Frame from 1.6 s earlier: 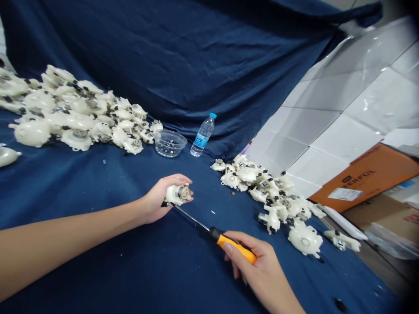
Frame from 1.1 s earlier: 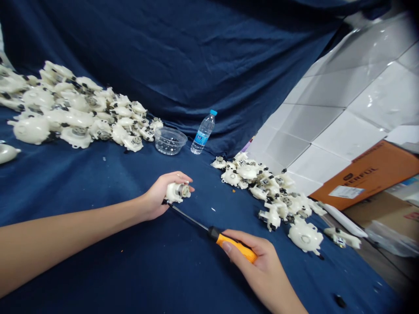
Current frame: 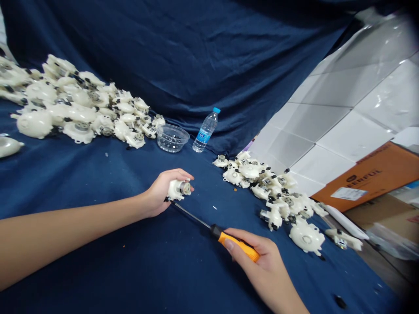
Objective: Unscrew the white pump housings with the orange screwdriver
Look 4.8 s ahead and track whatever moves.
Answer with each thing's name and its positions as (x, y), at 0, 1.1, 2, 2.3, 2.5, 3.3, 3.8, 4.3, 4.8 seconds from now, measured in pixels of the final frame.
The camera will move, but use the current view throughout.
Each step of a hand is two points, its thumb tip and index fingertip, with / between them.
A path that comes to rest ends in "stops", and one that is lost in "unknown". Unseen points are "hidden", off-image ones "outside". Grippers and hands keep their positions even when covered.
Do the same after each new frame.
orange and black screwdriver: (217, 232) (216, 240) (219, 235) (217, 238) (219, 238) (216, 240) stops
left hand: (188, 179)/(192, 178) (193, 186)/(196, 186) (191, 180)/(194, 180) (189, 180)/(192, 179) (189, 179)/(193, 180) stops
right hand: (224, 238)/(219, 235) (224, 235)/(218, 257) (232, 236)/(217, 238) (226, 251)/(218, 239) (233, 256)/(220, 234) (224, 259)/(216, 235) (223, 241)/(207, 235) (229, 254)/(215, 232) (222, 253)/(217, 255)

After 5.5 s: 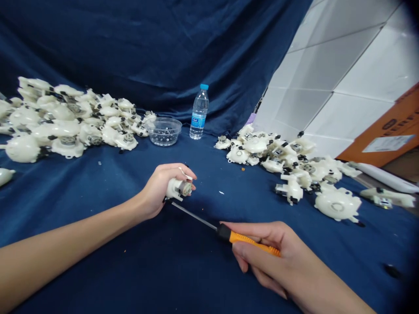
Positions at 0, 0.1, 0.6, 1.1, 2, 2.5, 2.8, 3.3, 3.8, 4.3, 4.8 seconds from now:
orange and black screwdriver: (226, 233) (225, 233) (229, 227) (228, 232) (230, 225) (226, 228) (254, 201) (262, 192) (259, 194) stops
white pump housing with metal motor: (178, 189) (177, 188) (177, 188) (177, 186) (175, 186) (174, 184) (169, 172) (183, 171) (184, 172) (186, 173) (188, 189)
left hand: (189, 178)/(195, 178) (187, 177)/(194, 177) (186, 177)/(193, 175) (185, 175)/(192, 174) (183, 174)/(190, 173) (182, 172)/(188, 170) (175, 159)/(180, 157) (186, 163)/(184, 156) (186, 161)/(188, 155) (194, 162)/(195, 155) (194, 168)/(202, 168)
right hand: (231, 241)/(219, 229) (232, 246)/(221, 225) (240, 227)/(230, 220) (244, 248)/(227, 225) (239, 232)/(233, 210) (249, 243)/(230, 239) (266, 207)/(263, 203) (277, 195)/(266, 188) (272, 200)/(262, 187) stops

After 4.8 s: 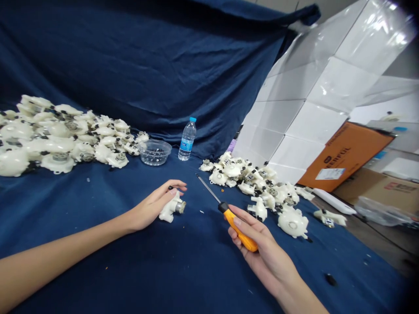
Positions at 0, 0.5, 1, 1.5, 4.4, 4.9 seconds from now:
orange and black screwdriver: (225, 209) (219, 212) (212, 219) (212, 221) hidden (230, 226)
white pump housing with metal motor: (172, 206) (171, 207) (163, 202) (165, 203) hidden hidden
left hand: (177, 188)/(185, 188) (176, 184)/(179, 193) (171, 178)/(172, 183) (174, 180)/(174, 189) unknown
right hand: (233, 217)/(228, 205) (228, 221)/(223, 209) (217, 229)/(216, 217) (217, 232)/(215, 218) unknown

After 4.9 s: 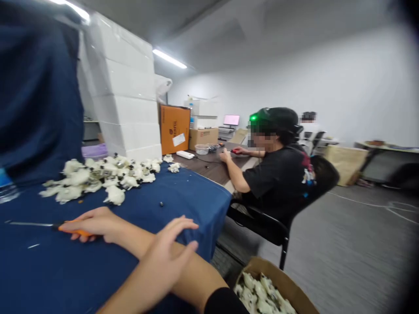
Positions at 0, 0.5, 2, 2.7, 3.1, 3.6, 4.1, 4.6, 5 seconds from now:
orange and black screwdriver: (58, 228) hidden (43, 230) (35, 237) (36, 235) (40, 229) (43, 226) (26, 235) (27, 238)
white pump housing with metal motor: (115, 195) (118, 195) (15, 290) (1, 305) (12, 303) outside outside outside outside
left hand: (192, 241)/(196, 229) (116, 186)/(111, 183) outside/(6, 262) outside/(8, 269) outside/(25, 263) outside outside outside outside

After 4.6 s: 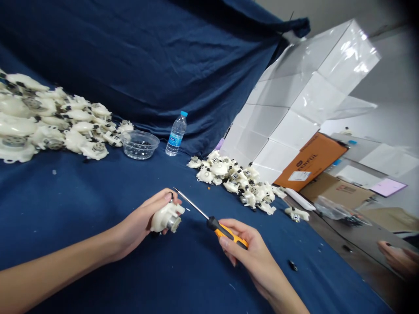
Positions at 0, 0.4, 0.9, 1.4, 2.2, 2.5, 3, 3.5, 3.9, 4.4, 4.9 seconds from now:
orange and black screwdriver: (213, 224) (210, 226) (208, 227) (208, 229) (210, 243) (207, 239) (206, 232) (205, 239) (207, 240) (203, 241) (208, 244)
white pump housing with metal motor: (167, 218) (160, 210) (159, 211) (159, 212) (161, 220) (163, 219) (155, 214) (156, 221) (154, 218) (155, 218) (158, 219)
left hand: (174, 193)/(179, 205) (170, 186)/(171, 191) (167, 187)/(170, 193) (168, 188)/(170, 195) (173, 195)/(176, 208) (175, 194)/(174, 200) (169, 188)/(164, 197) (172, 193)/(162, 203) (168, 193)/(164, 204) (172, 191)/(166, 204) (171, 191)/(168, 207)
right hand: (217, 235)/(214, 225) (215, 236)/(211, 226) (214, 238)/(210, 229) (214, 238)/(209, 231) (222, 240)/(204, 253) (214, 242)/(208, 253) (218, 248)/(211, 229) (211, 254)/(206, 250) (229, 235)/(212, 245) (208, 268)/(206, 236) (217, 248)/(207, 250)

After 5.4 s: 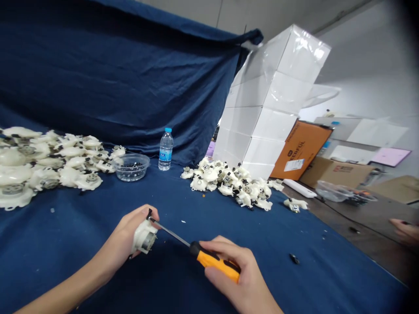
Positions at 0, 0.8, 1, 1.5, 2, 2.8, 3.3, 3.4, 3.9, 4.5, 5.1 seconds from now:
orange and black screwdriver: (196, 249) (190, 254) (194, 251) (193, 261) (183, 225) (184, 236) (184, 234) (184, 234) (185, 231) (187, 232) (193, 238)
white pump housing with metal motor: (144, 237) (141, 238) (143, 241) (142, 244) (140, 238) (135, 229) (135, 228) (134, 226) (135, 224) (138, 233) (142, 234)
left hand: (155, 207)/(158, 220) (153, 212)/(155, 221) (153, 215)/(156, 223) (151, 216)/(153, 223) unknown
right hand: (209, 261)/(204, 240) (203, 271)/(201, 251) (209, 256)/(199, 251) (201, 280)/(197, 264) (207, 201)/(191, 231) (199, 218)/(185, 251) unknown

